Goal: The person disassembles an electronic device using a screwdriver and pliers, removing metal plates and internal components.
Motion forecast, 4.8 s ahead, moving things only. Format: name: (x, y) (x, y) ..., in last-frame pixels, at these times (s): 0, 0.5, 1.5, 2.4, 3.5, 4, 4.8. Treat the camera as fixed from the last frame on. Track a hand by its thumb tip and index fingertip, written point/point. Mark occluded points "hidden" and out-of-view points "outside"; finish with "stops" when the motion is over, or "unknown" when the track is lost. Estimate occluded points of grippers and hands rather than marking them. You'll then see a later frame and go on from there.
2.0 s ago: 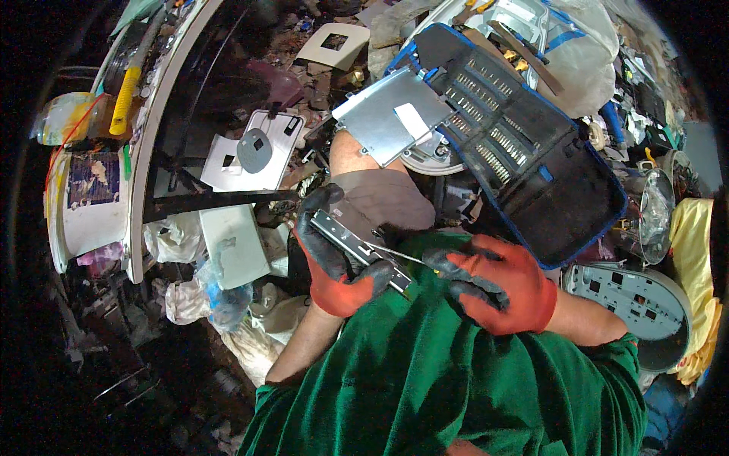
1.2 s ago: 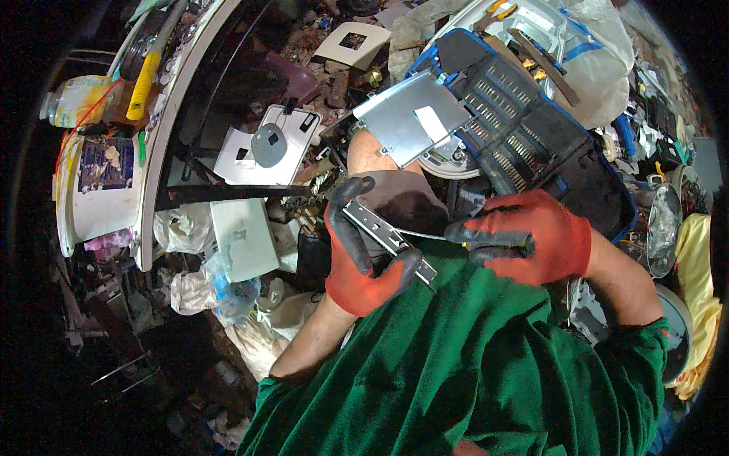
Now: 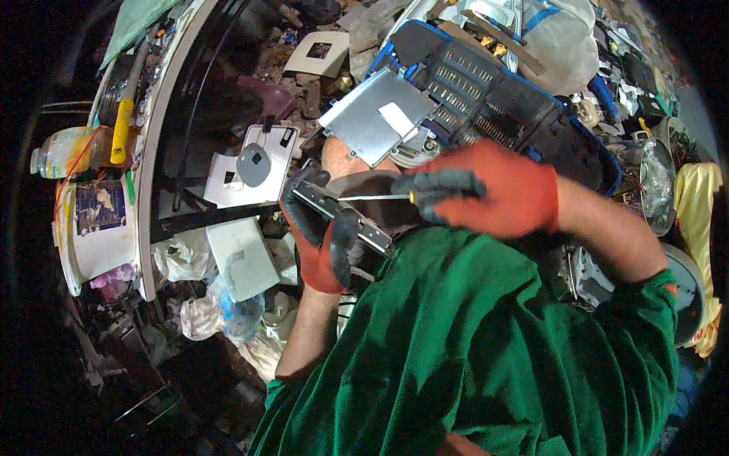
small display panel with green circuit board: (344, 215) (355, 237) (385, 228) (400, 229) (338, 254) (323, 243) (343, 236)
shiny metal back plate with rectangular slot: (339, 220) (351, 243) (380, 233) (395, 235) (331, 240) (320, 227) (340, 220)
black and yellow screwdriver: (410, 197) (463, 259) (486, 284) (486, 248) (495, 214) (413, 269) (415, 246)
left hand: (341, 210)/(305, 173) (327, 217)/(318, 191) (378, 219)/(336, 191) (398, 223)/(373, 182) (262, 224)/(283, 201) (234, 212)/(253, 201) (265, 188)/(284, 178)
right hand: (441, 218)/(409, 187) (492, 284)/(480, 257) (510, 314)/(505, 281) (518, 270)/(485, 240) (546, 267)/(506, 194) (443, 289)/(418, 251) (451, 257)/(423, 229)

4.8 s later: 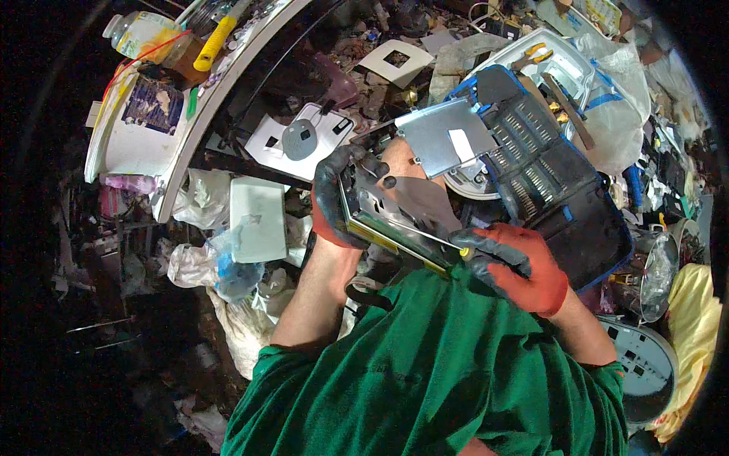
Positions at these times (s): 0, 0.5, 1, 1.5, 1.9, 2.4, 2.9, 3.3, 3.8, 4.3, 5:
small display panel with green circuit board: (394, 226) (396, 229) (397, 230) (373, 217) (403, 242) (410, 245) (428, 253) (425, 263) (441, 262) (444, 225) (414, 295)
shiny metal back plate with rectangular slot: (396, 211) (397, 215) (399, 219) (362, 220) (395, 245) (402, 249) (420, 258) (417, 268) (434, 265) (442, 217) (410, 288)
black and yellow screwdriver: (464, 252) (465, 251) (463, 258) (492, 251) (497, 269) (498, 266) (504, 277) (499, 289) (504, 282) (501, 287) (496, 293)
left hand: (339, 156)/(359, 155) (340, 153)/(366, 150) (340, 155)/(374, 151) (339, 148)/(363, 143) (395, 192)/(402, 179) (410, 199)/(413, 181) (416, 215)/(421, 191) (418, 225)/(420, 197) (422, 220)/(416, 188) (424, 178)/(406, 169) (369, 347)/(430, 255)
right hand: (489, 270)/(475, 239) (490, 271)/(474, 235) (487, 276)/(471, 240) (518, 274)/(501, 232) (523, 290)/(509, 256) (527, 287)/(502, 251) (552, 306)/(514, 264) (544, 308)/(502, 279) (546, 330)/(521, 280) (519, 295)/(532, 282) (540, 331)/(509, 295)

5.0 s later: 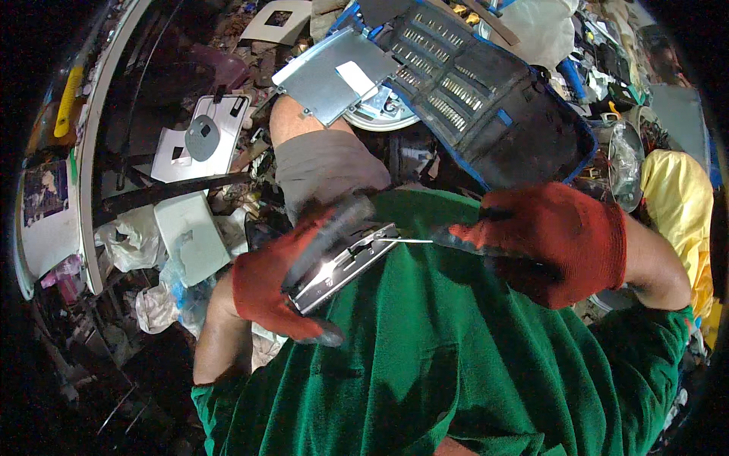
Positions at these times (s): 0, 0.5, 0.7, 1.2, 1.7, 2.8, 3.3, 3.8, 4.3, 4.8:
small display panel with green circuit board: (345, 269) (368, 267) (361, 255) (361, 243) (349, 259) (360, 240) (364, 233) (357, 219) (349, 228) (349, 228)
shiny metal back plate with rectangular slot: (338, 263) (359, 262) (350, 251) (346, 241) (330, 247) (233, 255) (241, 182) (259, 124) (346, 46) (320, 42)
black and yellow screwdriver: (439, 242) (435, 236) (423, 237) (410, 222) (484, 169) (424, 175) (436, 173) (427, 167) (383, 191) (521, 85)
left hand: (318, 344)/(349, 216) (342, 345)/(377, 209) (347, 343)/(362, 196) (350, 335)/(342, 172) (343, 250)/(338, 188) (128, 211)/(145, 208) (134, 149)/(160, 166) (157, 154)/(192, 121) (295, 101)/(312, 86) (313, 111)/(304, 84)
right hand: (510, 272)/(455, 241) (504, 284)/(466, 238) (484, 283)/(452, 249) (466, 264)/(433, 228) (484, 215)/(465, 168) (405, 220)/(395, 186) (410, 208)/(405, 187) (415, 191)/(398, 170) (400, 218)/(371, 181) (514, 122)/(492, 86)

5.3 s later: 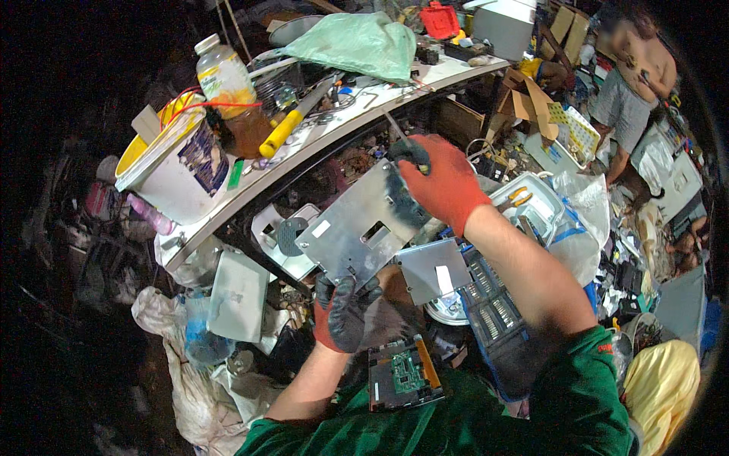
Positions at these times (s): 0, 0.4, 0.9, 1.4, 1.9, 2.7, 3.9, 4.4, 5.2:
shiny metal back plate with rectangular slot: (362, 226) (370, 223) (454, 202) (437, 260) (370, 310) (400, 276) (331, 62) (367, 21) (352, 62)
black and yellow screwdriver: (417, 160) (468, 216) (527, 241) hidden hidden (451, 319) hidden hidden hidden
yellow-handled metal rod tool: (296, 116) (296, 116) (296, 116) (300, 101) (289, 48) (340, 109) (343, 112) (334, 123) (343, 133)
left hand: (350, 277)/(349, 260) (336, 273)/(338, 254) (300, 168)/(283, 123) (277, 129)/(278, 103) (264, 52)/(251, 39) (346, 136)/(328, 112) (352, 130)/(357, 124) (348, 148)/(337, 131) (362, 174)/(336, 142)
right hand: (400, 162)/(405, 138) (456, 243)/(446, 216) (516, 240)/(514, 218) (446, 336)/(455, 309) (414, 351)/(417, 322) (443, 320)/(450, 295) (369, 63)/(366, 46) (404, 19)/(415, 17) (389, 61)/(376, 49)

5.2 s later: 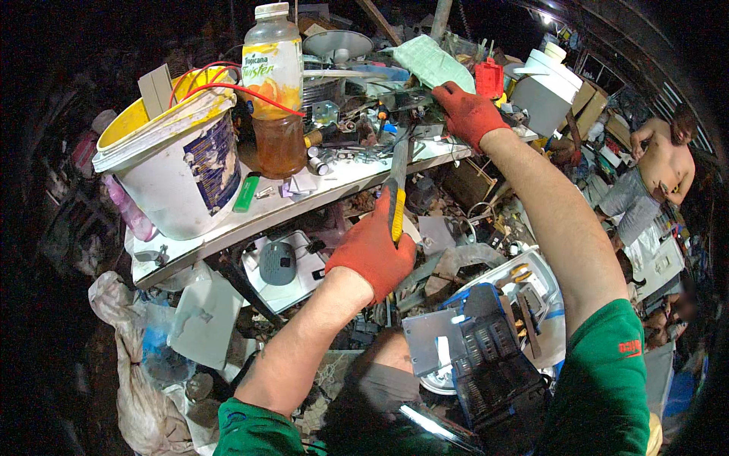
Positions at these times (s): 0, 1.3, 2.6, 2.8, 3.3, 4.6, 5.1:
small display panel with green circuit board: (440, 427) (440, 427) (431, 426) (422, 426) (427, 429) (397, 307) (415, 308)
shiny metal back plate with rectangular slot: (408, 99) (493, 211) (393, 328) (249, 352) (247, 377) hidden hidden
black and blue screwdriver bit case: (501, 365) (501, 365) (501, 365) (501, 365) (501, 365) (500, 377) (480, 345)
left hand: (405, 237)/(378, 189) (393, 337)/(333, 245) (298, 347)/(304, 311) (223, 378)/(216, 357) (243, 398)/(239, 388) (372, 331)/(371, 313) (401, 323)/(400, 305)
right hand: (447, 111)/(438, 94) (572, 283)/(573, 260) (454, 453)/(451, 424) (451, 450)/(448, 421) outside/(459, 431) (562, 389)/(569, 376) unknown

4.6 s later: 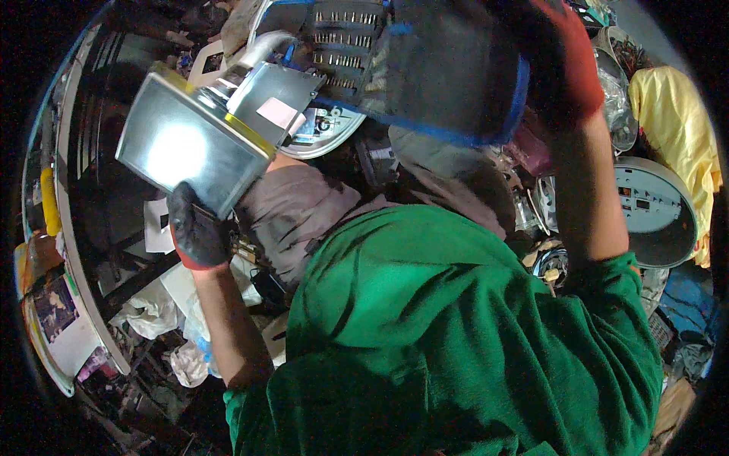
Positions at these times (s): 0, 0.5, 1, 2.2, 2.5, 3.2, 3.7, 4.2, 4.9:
small display panel with green circuit board: (194, 142) (214, 116) (198, 119) (191, 116) (201, 123) (216, 117) hidden hidden (219, 125)
black and blue screwdriver bit case: (410, 63) (346, 53) (294, 51) stops
left hand: (188, 195)/(185, 177) (218, 142)/(209, 129) (199, 144)/(190, 133) (184, 130)/(192, 120) (223, 140)/(210, 128) (198, 130)/(203, 123) (231, 125)/(222, 107) (236, 120)/(227, 101) (234, 99)/(220, 88)

